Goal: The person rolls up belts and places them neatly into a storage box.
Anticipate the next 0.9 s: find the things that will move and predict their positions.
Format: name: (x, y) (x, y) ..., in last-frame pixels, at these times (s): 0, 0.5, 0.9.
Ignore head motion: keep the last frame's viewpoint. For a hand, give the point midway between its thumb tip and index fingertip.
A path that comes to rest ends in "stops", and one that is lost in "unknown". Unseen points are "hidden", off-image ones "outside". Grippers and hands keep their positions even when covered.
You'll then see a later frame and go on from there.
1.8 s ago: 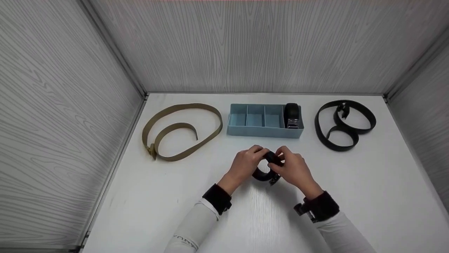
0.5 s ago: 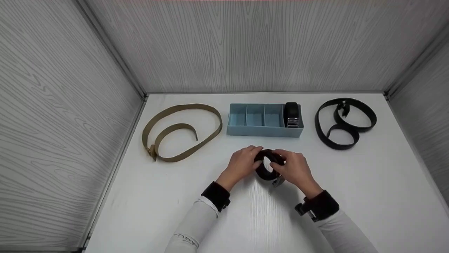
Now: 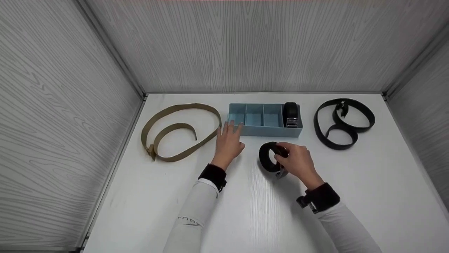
rolled black belt: (272, 158) (276, 143) hidden
right hand: (274, 146) (276, 129) unknown

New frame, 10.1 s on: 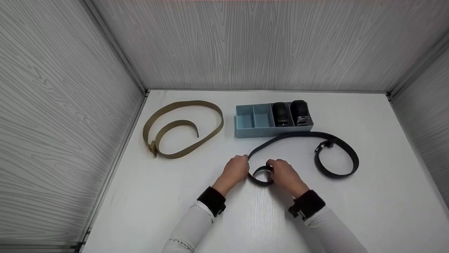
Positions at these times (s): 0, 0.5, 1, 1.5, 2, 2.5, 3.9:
left hand: (243, 160) (248, 165) (250, 167) (251, 164) (250, 164) (250, 165) (250, 161)

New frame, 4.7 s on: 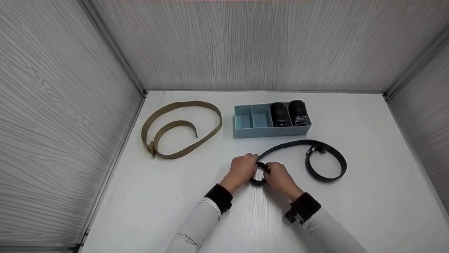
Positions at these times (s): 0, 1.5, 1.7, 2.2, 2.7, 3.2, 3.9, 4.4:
black belt with buckle: hidden (298, 144) (297, 144) (294, 147) (294, 147) (293, 149) (291, 152) (289, 154)

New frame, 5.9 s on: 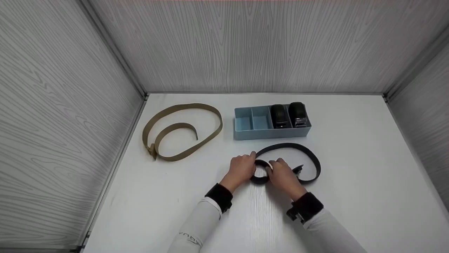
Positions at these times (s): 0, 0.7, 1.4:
right hand: (266, 164) (305, 168) (267, 165)

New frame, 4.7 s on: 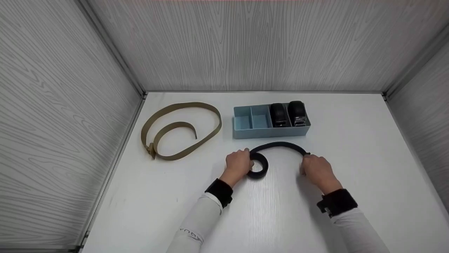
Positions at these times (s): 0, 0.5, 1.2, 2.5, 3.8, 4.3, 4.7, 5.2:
black belt with buckle: (271, 158) (270, 158) (275, 161) (272, 164) (266, 168) stops
left hand: (245, 157) (246, 159) (249, 162) (250, 159) (253, 157) stops
right hand: (302, 168) (297, 161) (266, 165) (267, 165) (266, 162) (267, 164) (266, 164) (276, 153)

